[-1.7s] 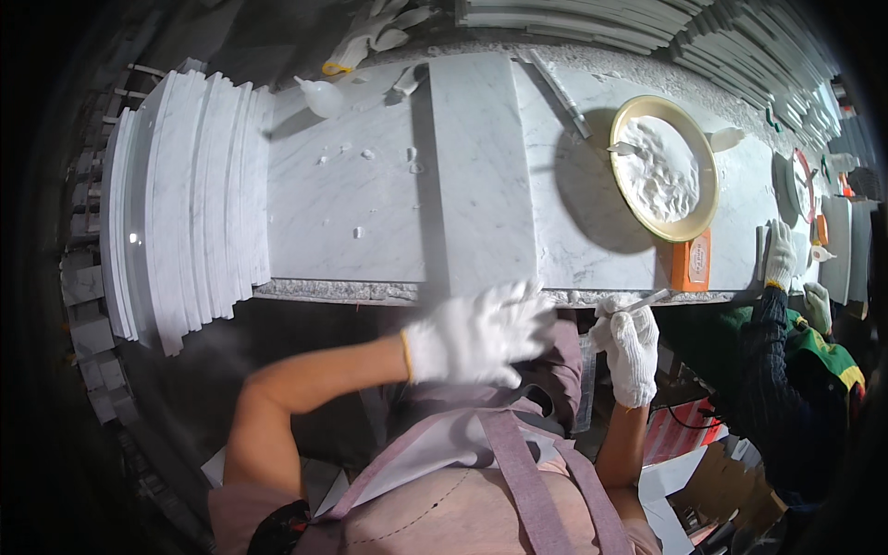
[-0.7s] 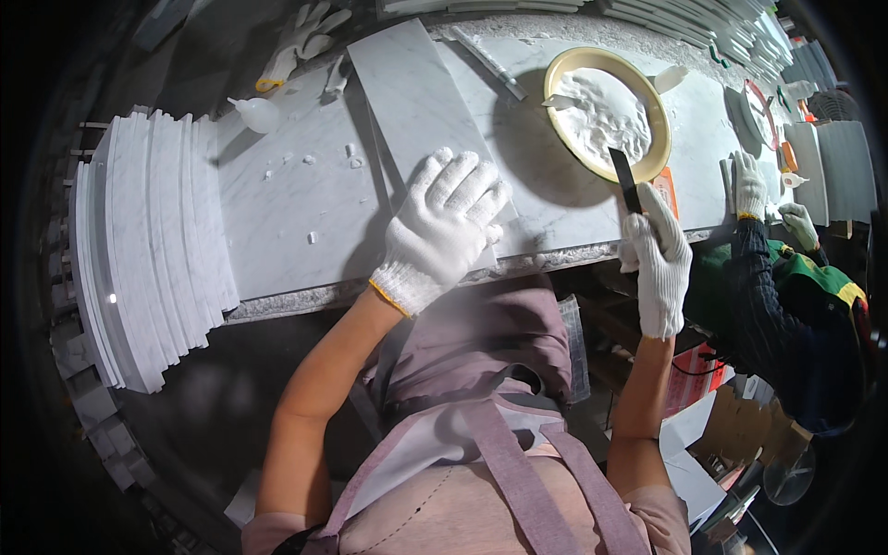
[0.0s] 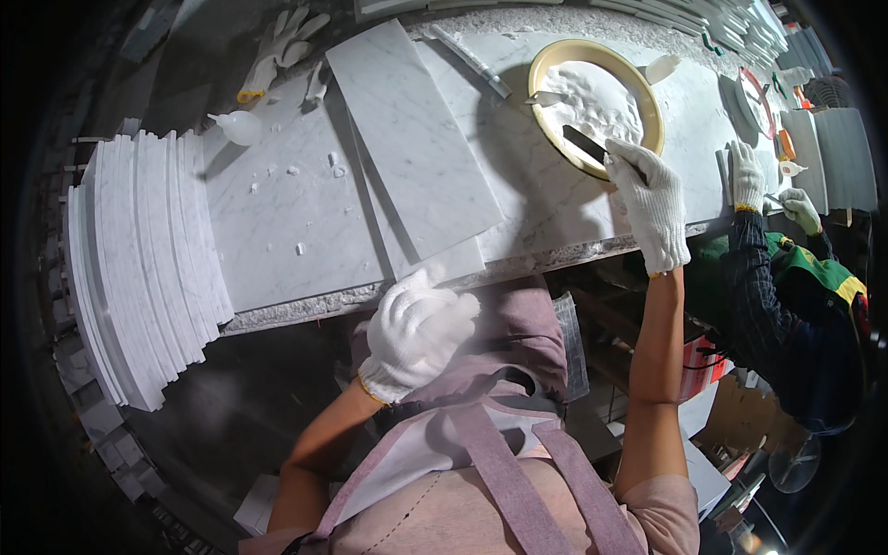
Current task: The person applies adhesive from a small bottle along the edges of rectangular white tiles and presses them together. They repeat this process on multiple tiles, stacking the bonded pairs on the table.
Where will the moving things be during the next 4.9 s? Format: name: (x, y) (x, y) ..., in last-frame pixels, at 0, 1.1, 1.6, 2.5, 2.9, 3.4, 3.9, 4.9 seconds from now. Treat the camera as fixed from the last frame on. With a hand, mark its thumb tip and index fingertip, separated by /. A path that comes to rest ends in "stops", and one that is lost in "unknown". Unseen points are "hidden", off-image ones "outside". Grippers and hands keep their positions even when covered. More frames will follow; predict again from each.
flat metal scraper blade: (588, 146) (469, 239) (458, 242) (491, 268) (498, 256) (450, 289) (477, 260) (434, 233)
left hand: (465, 322)/(466, 305) (395, 276)/(388, 257) (396, 275)/(390, 256) (386, 262)/(382, 243) (391, 265)/(385, 245) stops
right hand: (613, 161)/(610, 148) (500, 260)/(500, 236) (500, 261)/(489, 240) (518, 288)/(511, 261) (518, 277)/(515, 260) (485, 299)/(477, 289) (487, 285)/(481, 242) (460, 261)/(441, 233)

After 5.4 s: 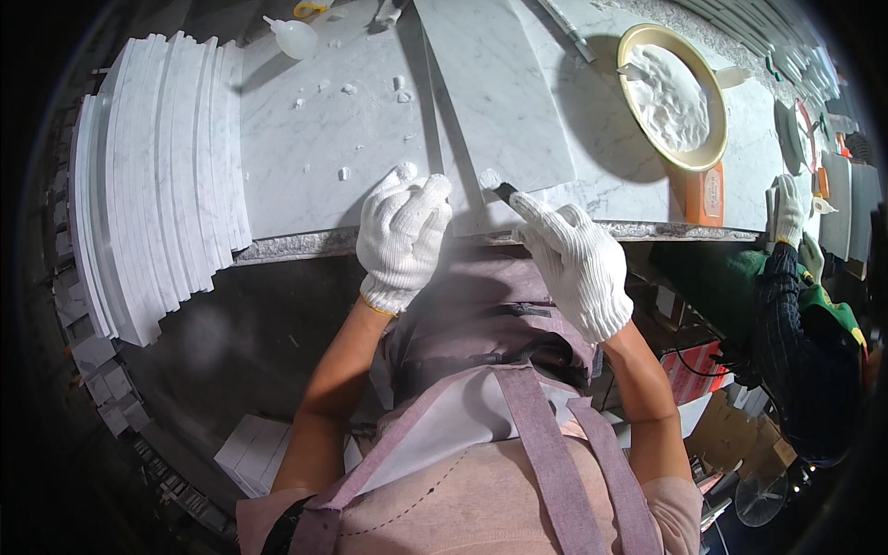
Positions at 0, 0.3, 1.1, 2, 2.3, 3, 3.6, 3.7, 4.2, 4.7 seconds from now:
flat metal scraper blade: (509, 194) (499, 201) (509, 203) (498, 197) (507, 211) (506, 228) (480, 186) (485, 194) (489, 186) (505, 236)
small translucent squeeze bottle: (296, 39) (296, 39) (296, 39) (293, 47) (295, 47) (294, 39) (326, 81) (330, 96) (381, 157) (390, 168)
left hand: (443, 205)/(442, 183) (441, 204)/(441, 183) (365, 159)/(347, 129) (304, 38)/(287, 40) (300, 50)/(283, 48) (311, 36)/(288, 51) (343, 88)/(329, 81) (350, 105)/(334, 95) (400, 165)/(386, 143) (412, 180)/(389, 142)
right hand: (524, 235)/(514, 193) (522, 244)/(511, 209) (530, 249)/(524, 212) (518, 239)/(510, 201) (527, 254)/(519, 217) (526, 270)/(519, 231) (505, 238)/(497, 193) (508, 242)/(497, 201) (513, 239)/(505, 197) (523, 280)/(516, 235)

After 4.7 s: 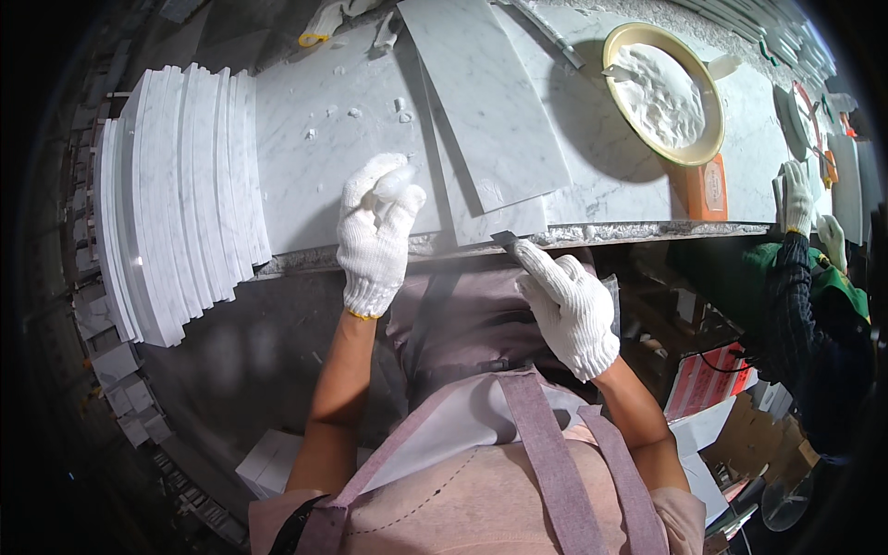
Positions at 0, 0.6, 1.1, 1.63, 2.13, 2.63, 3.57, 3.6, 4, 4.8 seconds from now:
flat metal scraper blade: (508, 243) (539, 224) (559, 220) (558, 218) (559, 218) (560, 217) (565, 215) (564, 215) (556, 224) (546, 224)
small translucent squeeze bottle: (393, 183) (410, 185) (433, 209) (439, 203) (440, 202) (442, 201) (431, 201) (429, 200) (323, 105) (320, 81)
left hand: (416, 194)/(393, 160) (422, 199)/(400, 164) (423, 228)/(423, 186) (426, 218)/(431, 183) (427, 212)/(434, 185) (420, 212)/(435, 184) (417, 212)/(421, 181) (415, 214)/(415, 180) (338, 110)/(314, 88) (335, 94)/(299, 77)
right hand: (528, 286)/(517, 242) (559, 246)/(539, 226) (576, 240)/(557, 218) (576, 242)/(560, 218) (577, 241)/(561, 215) (577, 241)/(560, 215) (580, 238)/(562, 215) (582, 237)/(564, 214) (574, 253)/(565, 214) (553, 255)/(543, 244)

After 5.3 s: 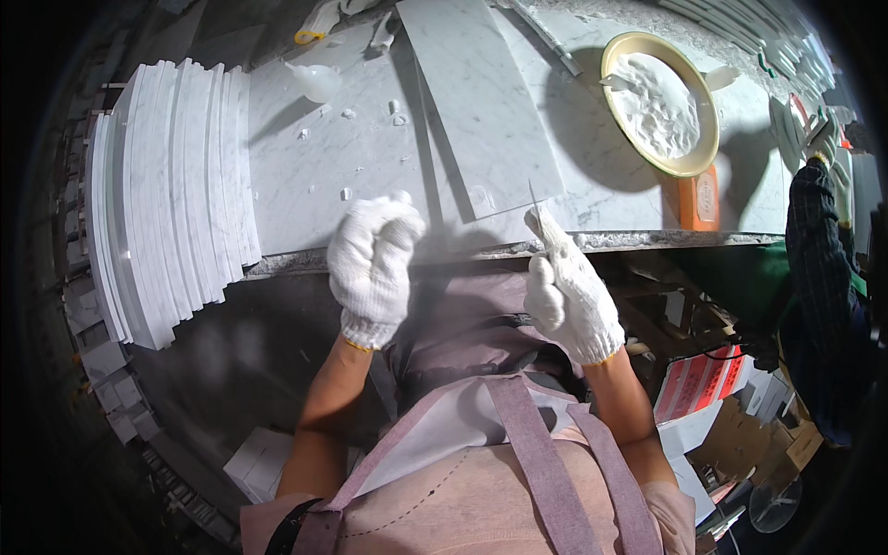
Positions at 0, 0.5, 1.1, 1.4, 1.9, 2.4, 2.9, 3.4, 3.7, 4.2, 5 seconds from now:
flat metal scraper blade: (536, 207) (561, 242) (573, 229) (580, 241) (589, 199) (552, 179) (487, 176) (475, 172) (467, 170) (459, 199) (597, 265)
left hand: (406, 217)/(404, 219) (447, 223)/(429, 179) (481, 199)/(481, 152) (491, 219)/(482, 171) (484, 221)/(485, 175) (475, 229)/(484, 191) (489, 93)/(487, 59) (500, 80)/(507, 46) (502, 80)/(508, 45) (501, 77)/(507, 44) (530, 295)/(553, 237)
right hand: (561, 251)/(526, 217) (558, 265)/(531, 231) (590, 273)/(561, 222) (603, 276)/(573, 213) (581, 244)/(572, 222) (566, 229)/(566, 193) (525, 208)/(511, 178) (523, 209)/(493, 169) (517, 204)/(474, 160) (510, 217)/(475, 191) (616, 311)/(592, 289)

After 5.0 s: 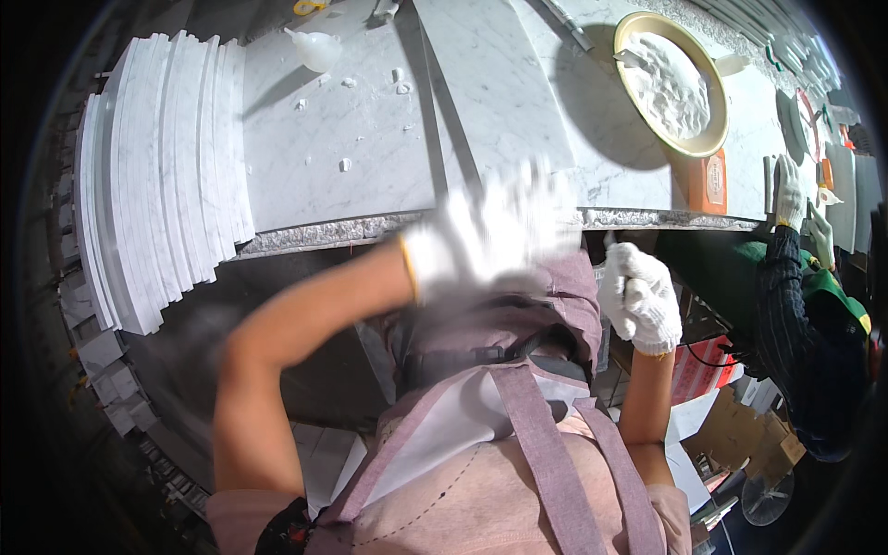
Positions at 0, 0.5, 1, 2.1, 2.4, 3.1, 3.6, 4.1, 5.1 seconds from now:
flat metal scraper blade: (609, 241) (547, 189) (543, 194) (593, 200) (594, 205) (591, 208) (588, 211) (608, 209) (626, 86)
flat metal scraper blade: (629, 58) (629, 58) (629, 58) (586, 208) (593, 205) (600, 202) (609, 198) (596, 215) (668, 198)
left hand: (537, 272)/(561, 213) (563, 278)/(545, 254) (540, 245)/(541, 249) (575, 237)/(575, 235) (572, 238)/(571, 231) (571, 232)/(571, 229) (572, 229)/(571, 223) (562, 237)/(582, 215) (576, 142)/(593, 117)
right hand: (629, 290)/(602, 266) (556, 253)/(566, 211) (646, 123)/(661, 90) (600, 250)/(596, 213) (608, 246)/(605, 213) (603, 252)/(601, 218) (608, 245)/(607, 216) (622, 249)/(621, 217) (676, 238)/(684, 207)

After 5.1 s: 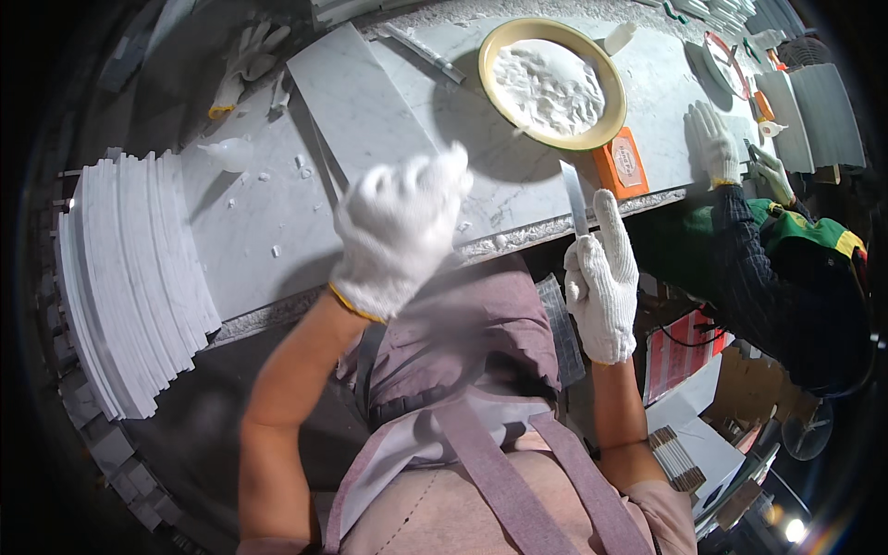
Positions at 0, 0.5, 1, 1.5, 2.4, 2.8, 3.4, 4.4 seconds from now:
flat metal scraper blade: (499, 106) (486, 46) (489, 64) stops
flat metal scraper blade: (574, 198) (614, 226) (580, 138) (543, 112) (504, 183) (438, 231) (434, 225) (461, 246)
left hand: (453, 181)/(460, 152) (485, 56)/(462, 37) (472, 346)/(476, 303) (495, 349)/(493, 331) (506, 343)/(498, 320) (499, 350)/(488, 333) (491, 349)/(482, 339) (238, 155)/(219, 161)
right hand: (586, 237)/(597, 202) (600, 246)/(574, 239) (608, 169)/(608, 146) (570, 128)/(569, 115) (539, 202)/(532, 184) (467, 248)/(469, 223) (476, 244)/(469, 217) (463, 278)/(449, 273)

